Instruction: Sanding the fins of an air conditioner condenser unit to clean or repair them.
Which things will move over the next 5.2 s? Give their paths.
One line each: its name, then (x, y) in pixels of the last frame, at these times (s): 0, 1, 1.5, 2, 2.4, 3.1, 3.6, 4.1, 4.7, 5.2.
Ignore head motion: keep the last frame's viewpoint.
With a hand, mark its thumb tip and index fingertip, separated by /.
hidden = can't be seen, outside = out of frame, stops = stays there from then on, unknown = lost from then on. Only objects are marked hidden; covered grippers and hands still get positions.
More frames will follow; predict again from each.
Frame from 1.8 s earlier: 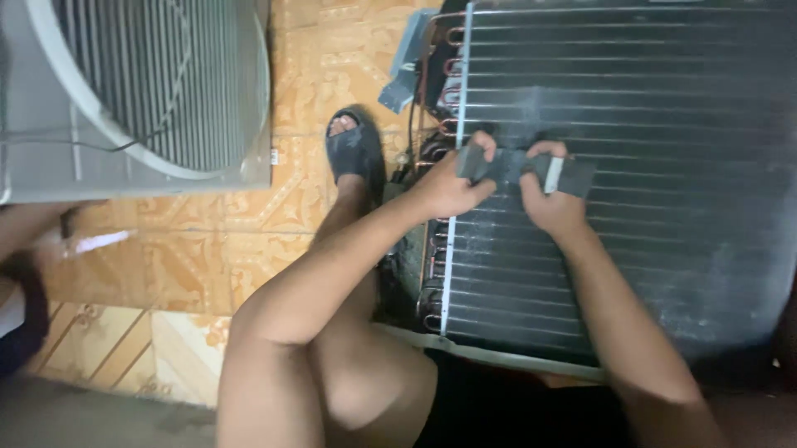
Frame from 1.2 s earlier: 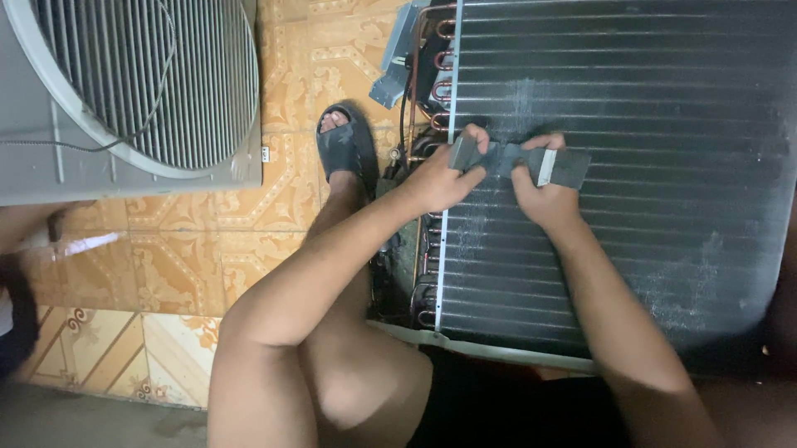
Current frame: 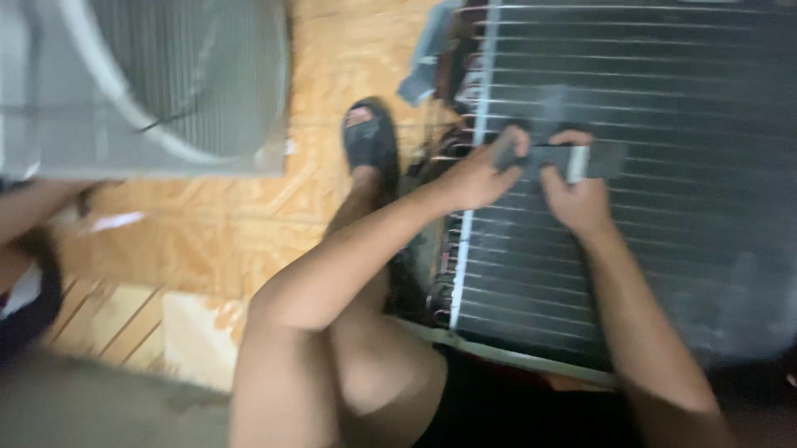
left hand: (518, 170)/(524, 151) (514, 172)/(517, 152) (513, 177)/(522, 145) (509, 171)/(514, 151) (506, 173)/(514, 150) (510, 165)/(518, 161) (507, 171)/(523, 144) (506, 165)/(523, 141) (505, 164)/(523, 141) (525, 164)/(519, 177)
right hand: (548, 167)/(553, 149) (539, 157)/(544, 139) (539, 152)/(550, 135) (553, 154)/(552, 142) (547, 160)/(550, 145) (555, 157)/(555, 145) (555, 155)/(555, 133) (553, 149)/(556, 125) (550, 152)/(553, 125) (548, 161)/(549, 132)

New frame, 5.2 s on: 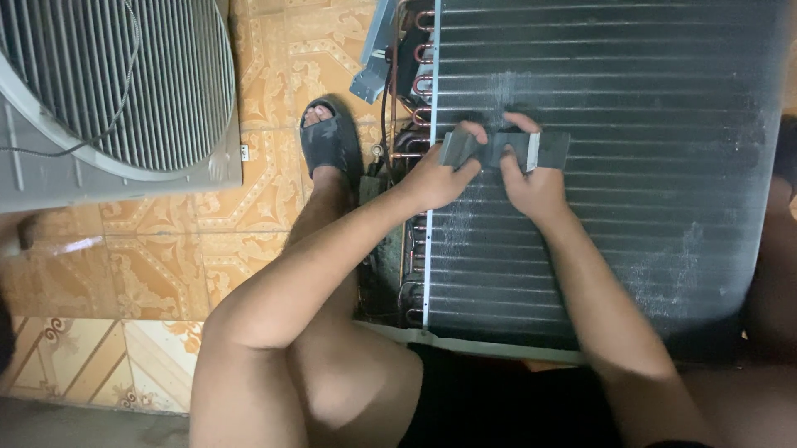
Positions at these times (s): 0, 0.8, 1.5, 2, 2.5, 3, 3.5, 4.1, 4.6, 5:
gray flat strip: (460, 149) (457, 148) (463, 144) (461, 145) (462, 145) (458, 148) (462, 147) (448, 139) (456, 142) (457, 132)
gray flat strip with white band: (532, 151) (535, 146) (536, 143) (533, 144) (533, 144) (529, 147) (531, 148) (536, 143) (545, 140) (550, 131)
left hand: (484, 156)/(480, 169) (473, 161)/(486, 142) (478, 166)/(483, 152) (474, 165)/(485, 143) (478, 159)/(482, 161) (478, 163)/(480, 167) (479, 160)/(482, 170) (473, 158)/(483, 136) (470, 153)/(486, 126) (472, 143)/(479, 125)
right hand: (509, 151)/(507, 122) (513, 157)/(508, 121) (513, 159)/(509, 126) (510, 157)/(504, 124) (512, 156)/(504, 126) (509, 159)/(500, 128) (510, 156)/(502, 132) (510, 150)/(505, 131) (515, 136)/(522, 105) (510, 132)/(524, 119)

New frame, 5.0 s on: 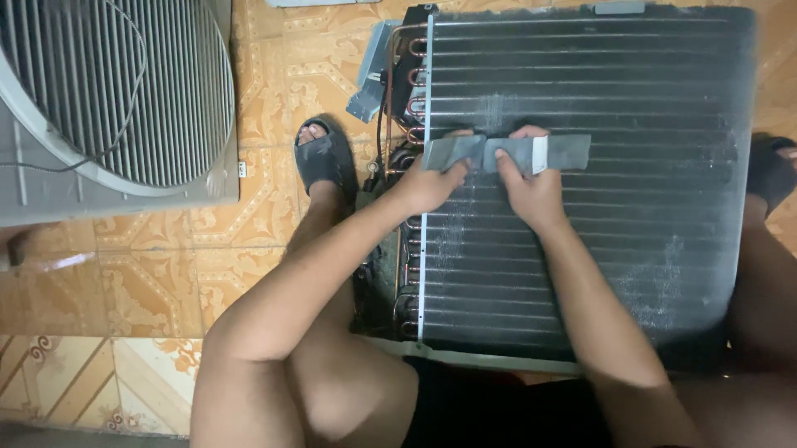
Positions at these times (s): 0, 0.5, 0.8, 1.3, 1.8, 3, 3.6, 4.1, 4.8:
gray flat strip: (451, 153) (453, 150) (454, 152) (454, 155) (452, 153) (440, 157) (450, 156) (461, 165) (468, 165)
gray flat strip with white band: (538, 153) (533, 139) (533, 141) (537, 143) (536, 142) (540, 149) (574, 147) (557, 150) (548, 156)
left hand: (465, 163)/(471, 147) (469, 165)/(476, 178) (469, 166)/(477, 180) (470, 165)/(476, 179) (468, 168)/(476, 182) (457, 173)/(468, 149) (469, 166)/(473, 137) (490, 176)/(488, 146) (497, 177)/(492, 156)
right hand: (501, 153)/(513, 141) (518, 133)/(507, 122) (518, 133)/(506, 115) (522, 135)/(510, 116) (523, 136)/(513, 125) (511, 152)/(517, 114) (546, 140)/(559, 124) (541, 138)/(533, 148) (533, 145)/(529, 152)

